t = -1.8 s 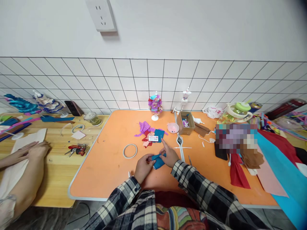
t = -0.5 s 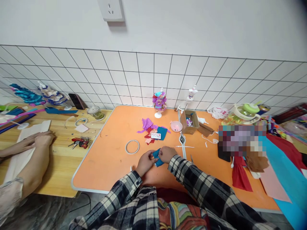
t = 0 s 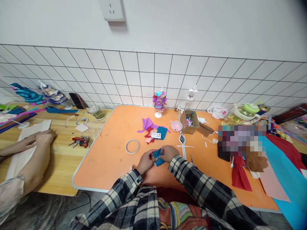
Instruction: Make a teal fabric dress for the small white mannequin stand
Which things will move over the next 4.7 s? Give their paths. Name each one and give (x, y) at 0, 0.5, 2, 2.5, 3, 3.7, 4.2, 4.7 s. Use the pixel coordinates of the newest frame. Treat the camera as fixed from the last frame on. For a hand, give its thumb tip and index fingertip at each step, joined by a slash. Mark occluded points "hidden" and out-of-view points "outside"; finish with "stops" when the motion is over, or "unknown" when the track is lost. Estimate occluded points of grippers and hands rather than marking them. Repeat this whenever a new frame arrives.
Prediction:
small white mannequin stand with teal bodice: (158, 158) (159, 157) (160, 161) (160, 163) (161, 161) (163, 149) (167, 150) (172, 145)
left hand: (158, 160)/(158, 152) (157, 160)/(158, 152) (157, 165)/(159, 162) (158, 164)/(160, 160) (158, 165)/(158, 164) (155, 159)/(162, 151) (153, 183)/(159, 167) (164, 177)/(166, 176)
right hand: (161, 157)/(162, 155) (163, 155)/(164, 148) (165, 162)/(162, 159) (167, 163)/(162, 159) (166, 162)/(164, 162) (177, 165)/(171, 158) (189, 174)/(182, 169) (191, 178)/(185, 170)

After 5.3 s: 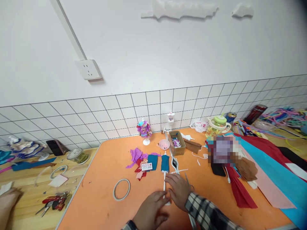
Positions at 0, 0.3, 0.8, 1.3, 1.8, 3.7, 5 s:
small white mannequin stand with teal bodice: (165, 164) (164, 163) (161, 165) (173, 153) (164, 150) stops
teal fabric sheet: (153, 161) (153, 161) (153, 161) (153, 161) (153, 161) (164, 196) (164, 206)
small white labeled box: (147, 166) (147, 166) (147, 166) (147, 166) (150, 168) (141, 173) (141, 173)
left hand: (164, 217)/(170, 200) (168, 208)/(174, 208) (171, 215)/(172, 211) (164, 194)/(169, 187) (144, 172)/(149, 164) (158, 190)/(160, 187) (149, 199)/(149, 195)
right hand: (171, 189)/(165, 182) (154, 173)/(152, 168) (162, 169)/(163, 166) (168, 177)/(167, 178) (164, 161)/(164, 160) (169, 181)/(165, 182) (175, 196)/(175, 194)

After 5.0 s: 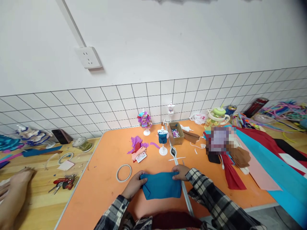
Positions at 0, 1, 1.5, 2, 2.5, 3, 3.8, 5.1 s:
teal fabric sheet: (162, 185) (150, 190) (153, 177) (147, 178) (149, 176) (148, 179) (146, 183) (146, 192)
small metal scissors: hidden hidden (184, 175) (174, 168) (170, 185) (167, 185) (167, 194) (171, 166)
left hand: (148, 181)/(148, 177) (149, 190)/(146, 192) (148, 173)/(150, 176) (148, 169)/(146, 153) (149, 172)/(148, 151) unknown
right hand: (172, 179)/(172, 177) (187, 173)/(185, 171) (185, 178)/(184, 176) (171, 176)/(172, 174) (170, 193)/(168, 198) (170, 197)/(170, 198) (171, 206)/(168, 209) (162, 170)/(169, 167)

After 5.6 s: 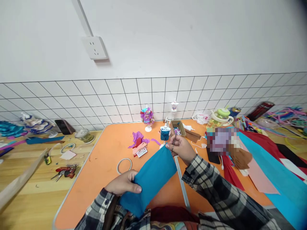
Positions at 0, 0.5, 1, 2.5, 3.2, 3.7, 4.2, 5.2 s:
teal fabric sheet: (151, 179) (145, 170) (150, 171) (149, 180) (147, 188) (147, 174) (148, 175) (148, 179)
small metal scissors: (174, 141) (171, 192) hidden (166, 200) (164, 195) (162, 183) (163, 182) (164, 187)
left hand: (139, 194)/(149, 190) (142, 176)/(147, 164) (149, 178)/(149, 170) (143, 183)/(147, 178) (146, 185)/(153, 176) (150, 173)/(150, 170) (151, 173)/(150, 171) (151, 177)/(152, 174)
right hand: (165, 145)/(171, 144) (172, 213)/(163, 204) unknown

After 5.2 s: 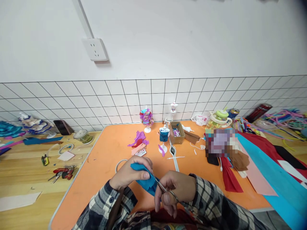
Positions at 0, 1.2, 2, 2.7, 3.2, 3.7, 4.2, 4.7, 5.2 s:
teal fabric sheet: (146, 180) (145, 183) (144, 183) (146, 184) (144, 186) (147, 185) (147, 185) (148, 187) (149, 189)
small metal scissors: (163, 188) (162, 192) (161, 193) (160, 194) (161, 192) (163, 196) stops
left hand: (149, 177)/(151, 175) (150, 185)/(151, 180) (145, 178)/(148, 176) (148, 183)/(149, 180) (148, 180)/(149, 180) (150, 185)/(152, 183) (150, 189)/(151, 185) (151, 189)/(151, 186) (153, 191)/(151, 187)
right hand: (163, 200)/(156, 212) (163, 208)/(150, 218) (163, 209)/(151, 218) (160, 212)/(151, 222) (158, 210)/(158, 216) (163, 215)/(155, 223) (162, 212)/(158, 221) stops

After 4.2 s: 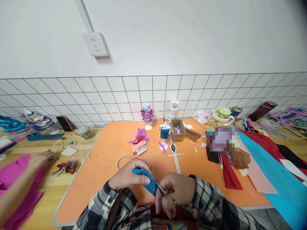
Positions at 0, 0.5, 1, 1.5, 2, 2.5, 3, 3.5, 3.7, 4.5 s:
teal fabric sheet: (148, 181) (148, 182) (150, 184) (148, 190) (147, 189) (145, 185) (148, 183) (148, 182) (148, 182) (150, 185)
left hand: (150, 184)/(151, 180) (152, 185)/(152, 182) (153, 186)/(152, 183) (153, 188)/(153, 184) (151, 183)/(152, 181) (149, 178)/(152, 174) (153, 177)/(153, 174) (153, 175)/(154, 171) (152, 174)/(153, 173) (154, 179)/(154, 176)
right hand: (162, 206)/(158, 215) (161, 206)/(158, 214) (161, 206)/(158, 215) (161, 206)/(158, 214) (164, 202)/(158, 217) (161, 199)/(155, 208) (165, 198)/(154, 206) (159, 197)/(155, 204) (161, 196)/(154, 205) (163, 199)/(157, 209)

